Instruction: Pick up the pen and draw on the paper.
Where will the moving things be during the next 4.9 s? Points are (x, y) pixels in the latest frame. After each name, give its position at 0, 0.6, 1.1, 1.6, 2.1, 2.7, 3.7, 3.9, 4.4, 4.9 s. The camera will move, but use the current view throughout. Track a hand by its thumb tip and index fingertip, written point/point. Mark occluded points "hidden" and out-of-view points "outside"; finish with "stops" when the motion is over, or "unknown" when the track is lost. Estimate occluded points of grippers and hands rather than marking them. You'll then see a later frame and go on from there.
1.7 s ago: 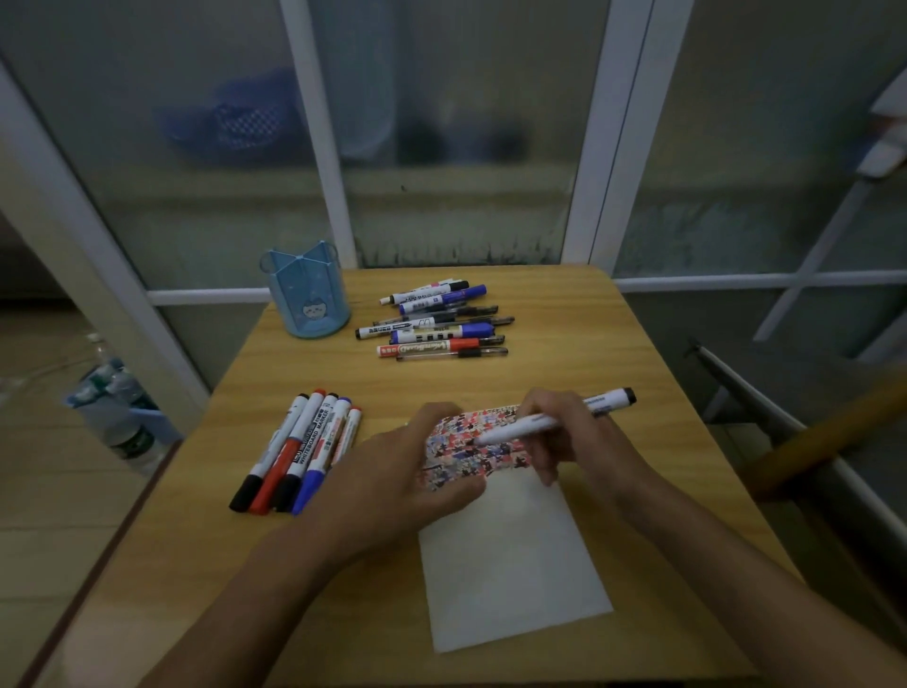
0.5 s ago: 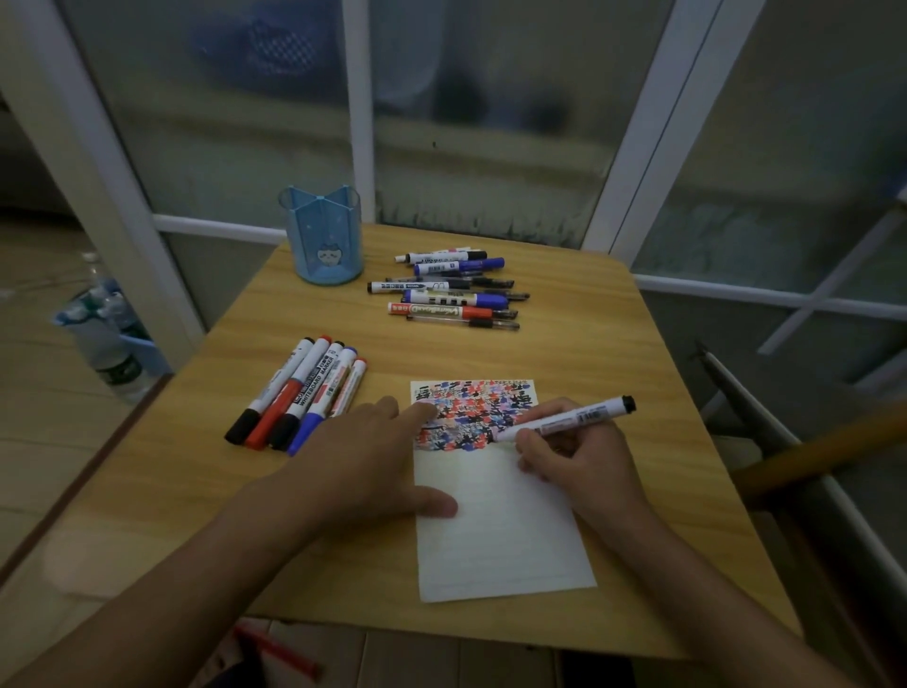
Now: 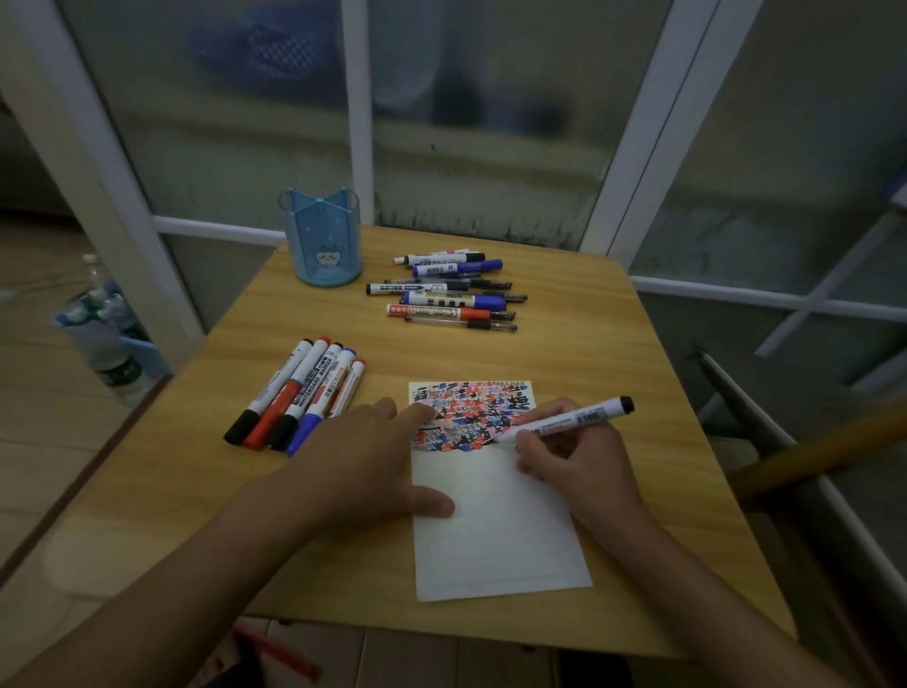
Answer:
white marker with black end: (561, 421) (559, 421) (567, 421) (595, 406) (581, 384) (561, 387) (531, 381) (526, 363) (461, 360) (388, 377)
left hand: (463, 505)/(445, 399) (462, 506)/(445, 400) (463, 504)/(447, 399) (420, 410)/(430, 360) (448, 411)/(472, 322) (456, 421)/(483, 332) (452, 411)/(460, 392) (463, 409)/(461, 402) (447, 411)/(468, 347) (393, 407)/(403, 391)
right hand: (518, 435)/(519, 426) (511, 434)/(513, 428) (517, 437)/(519, 431) (530, 416)/(532, 401) (526, 391)/(522, 392) (512, 399)/(510, 399) (483, 400)/(483, 404) (478, 380)/(477, 392) (457, 365)/(453, 401) (511, 358)/(507, 320)

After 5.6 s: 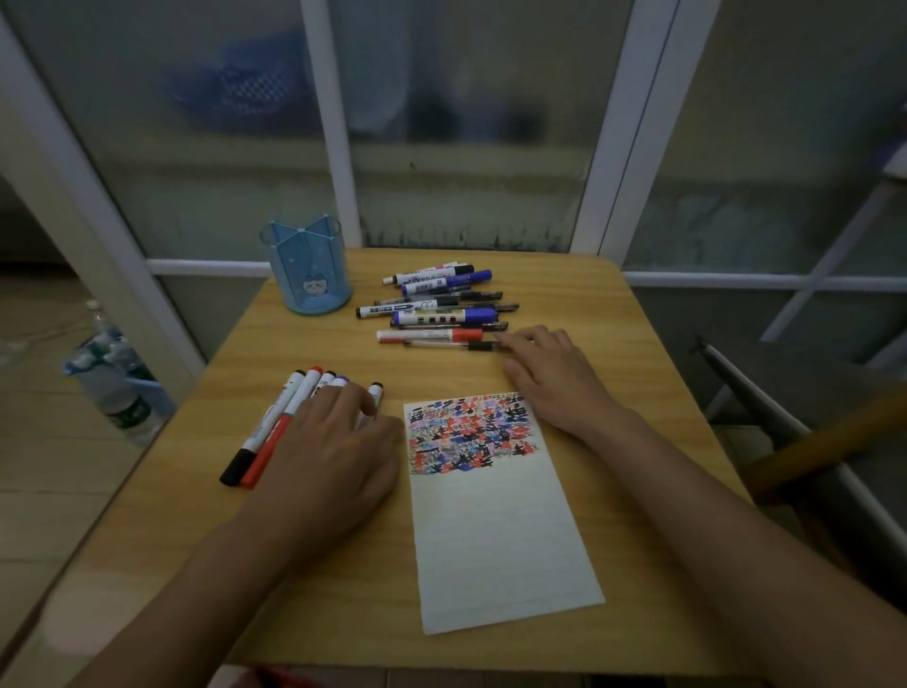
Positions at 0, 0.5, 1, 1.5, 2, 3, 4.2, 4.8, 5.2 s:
white marker with black end: (366, 410) (377, 424) (346, 409) stops
clear gel pen with black grip: (456, 345) (479, 365) (471, 383) (471, 376) (419, 391) (526, 427) (556, 421) (553, 425) (550, 428)
red and white marker: (429, 335) (427, 358) (426, 372) (423, 342) stops
left hand: (399, 454)/(398, 431) (421, 457)/(421, 410) (393, 439)/(393, 409) (398, 435)/(401, 407) (435, 402)/(441, 389) (491, 436)/(517, 424) (458, 509)/(444, 417) stops
right hand: (506, 357)/(498, 326) (527, 359)/(520, 354) (523, 370)/(513, 366) (519, 369)/(510, 364) (459, 427)/(444, 423) (504, 394)/(512, 467) (520, 440)/(509, 436) (519, 445)/(508, 446) (516, 449)/(506, 448)

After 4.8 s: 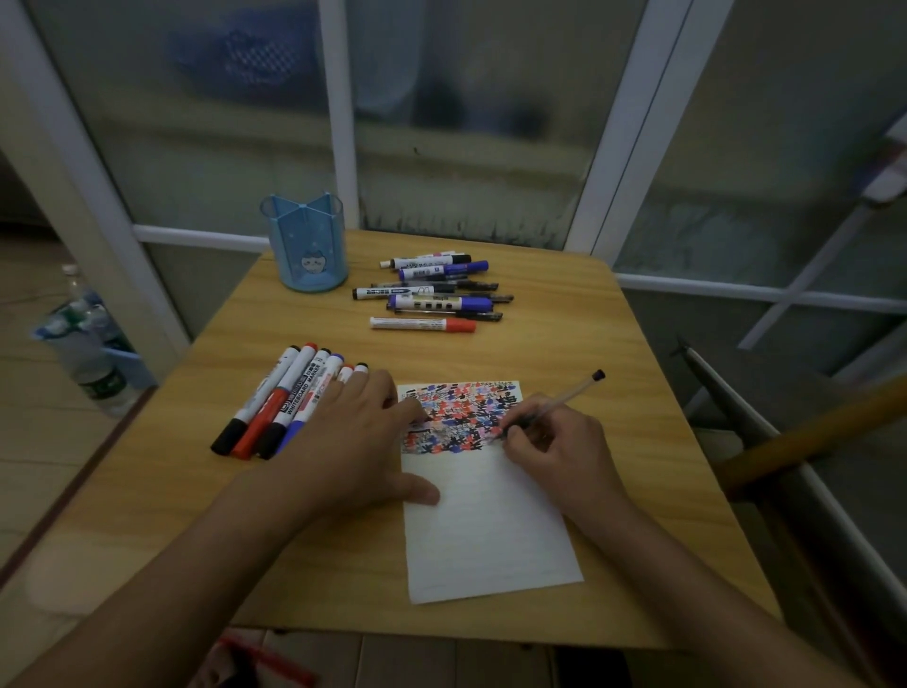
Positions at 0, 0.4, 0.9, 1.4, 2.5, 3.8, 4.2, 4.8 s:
clear gel pen with black grip: (548, 407) (546, 410) (549, 408) (566, 402) (540, 376) (491, 379) (428, 388) (371, 379)
left hand: (449, 486)/(438, 402) (450, 484)/(438, 400) (451, 485)/(437, 401) (449, 479)/(439, 400) (430, 396)/(439, 348) (443, 415)/(446, 420) (436, 423)/(449, 352) (397, 407)/(394, 400)
right hand: (509, 430)/(499, 430) (506, 433)/(497, 432) (508, 429)/(499, 430) (519, 415)/(509, 409) (486, 381)/(481, 379) (451, 396)/(458, 401) (423, 387)/(424, 423) (470, 375)/(470, 405)

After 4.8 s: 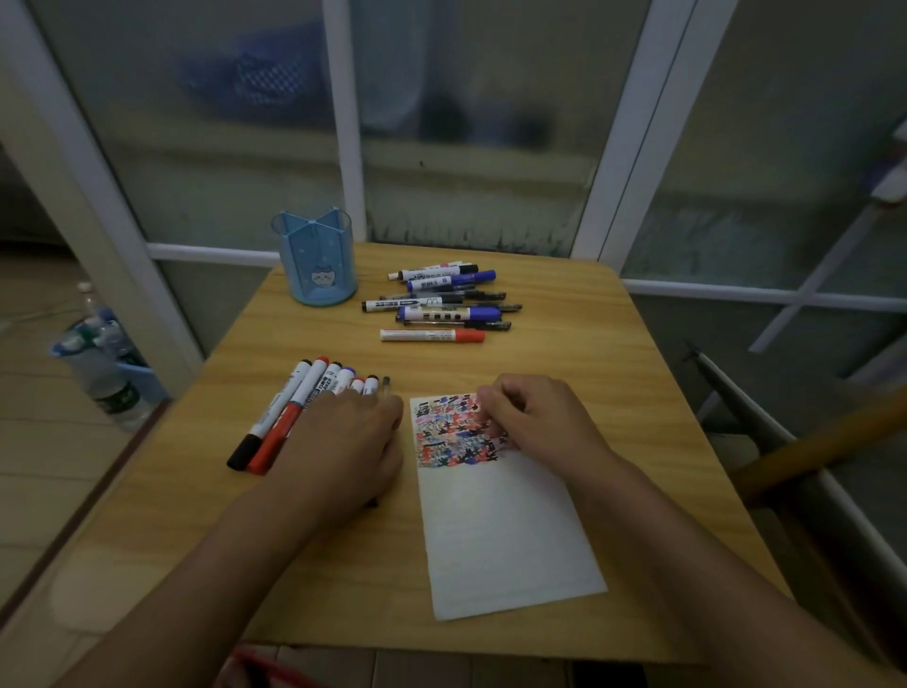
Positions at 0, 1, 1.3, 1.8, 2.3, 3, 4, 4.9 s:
red and white marker: (432, 335) (441, 338) (467, 358) (454, 380) (476, 380) (506, 415) (567, 420) (560, 424)
left hand: (409, 420)/(405, 412) (461, 496)/(448, 400) (458, 491)/(444, 395) (487, 413)/(491, 398) (461, 403)/(473, 400) (493, 428)/(505, 421) (451, 503)/(439, 412) (453, 502)/(439, 413)
right hand: (481, 386)/(481, 416) (479, 350)/(472, 322) (492, 359)/(490, 341) (488, 432)/(476, 412) (483, 394)/(480, 414) (499, 384)/(496, 441) (528, 433)/(528, 427) (523, 433)/(524, 433)

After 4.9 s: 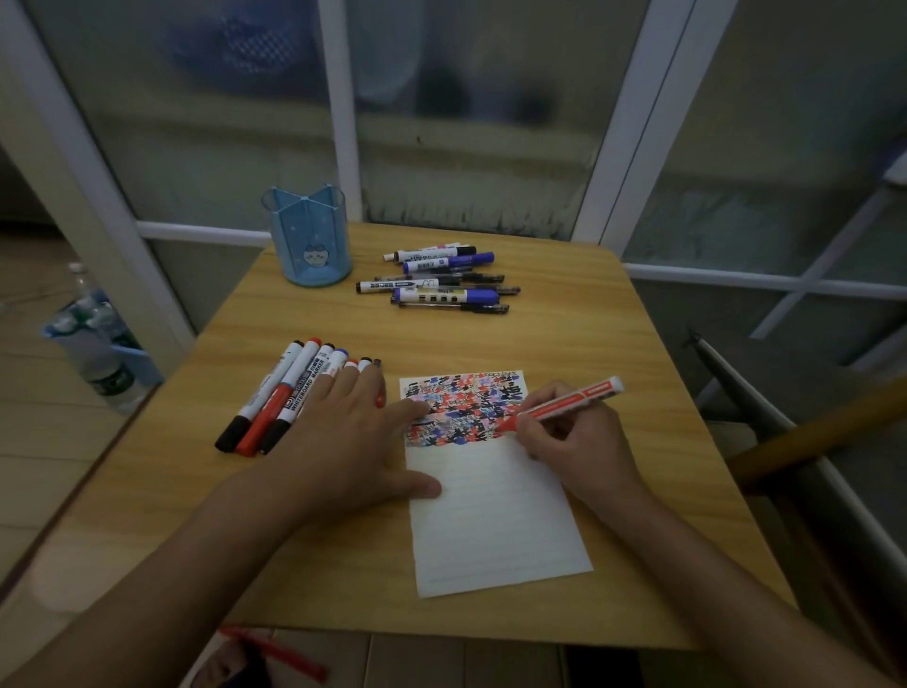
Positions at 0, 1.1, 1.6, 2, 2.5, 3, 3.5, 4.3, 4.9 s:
red and white marker: (557, 407) (575, 392) (547, 395) (535, 394) (509, 401) (483, 402) (408, 391) (394, 377) hidden
left hand: (446, 485)/(434, 396) (448, 461)/(442, 376) (428, 411)/(469, 328) (435, 418)/(468, 342) (443, 411)/(454, 376) (477, 432)/(473, 405) (427, 412)/(439, 384) (429, 418)/(428, 381) (436, 423)/(434, 373)
right hand: (518, 417)/(520, 417) (534, 396)/(537, 394) (521, 394)/(515, 390) (517, 390)/(511, 391) (490, 400)/(489, 401) (464, 408)/(464, 416) (476, 372)/(468, 397) (487, 380)/(477, 396) (484, 303)/(481, 271)

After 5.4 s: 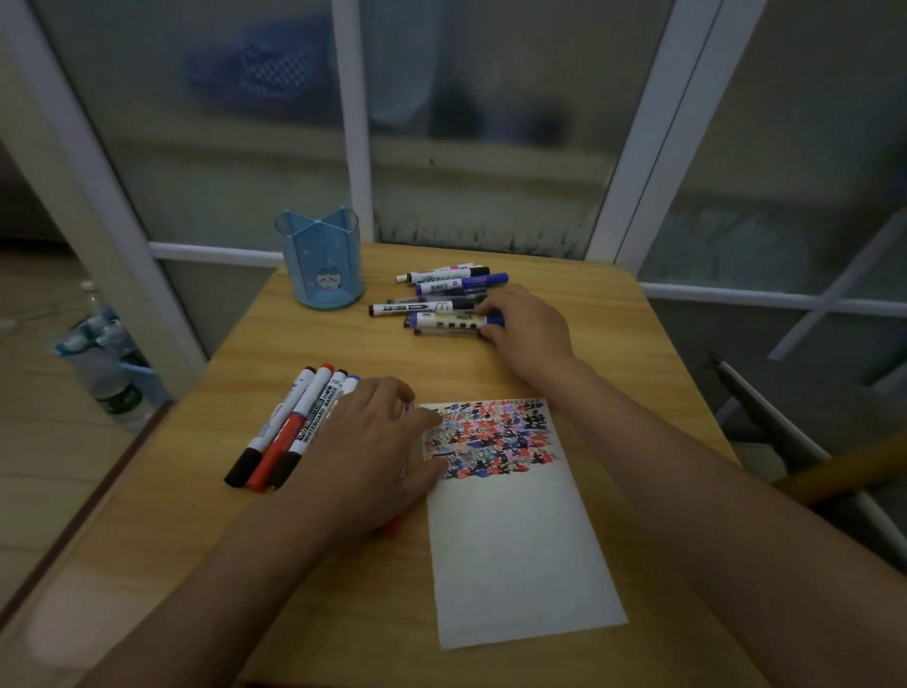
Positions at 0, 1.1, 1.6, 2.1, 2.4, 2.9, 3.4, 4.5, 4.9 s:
blue and white marker with yellow label: (456, 322) (542, 445) (552, 450) (604, 425) (618, 439) (603, 448) (603, 449) (599, 458) (611, 448)
left hand: (455, 452)/(450, 397) (510, 449)/(521, 433) (525, 460)/(524, 419) (482, 499)/(460, 406) (479, 521)/(461, 417) (476, 524)/(457, 427) stops
right hand: (479, 321)/(477, 302) (510, 409)/(497, 444) (531, 410)/(512, 453) (578, 401)/(551, 408) (563, 443)/(568, 432) (558, 452)/(560, 448) (554, 453)/(556, 449) (548, 459)/(559, 459) (552, 452)/(563, 453)

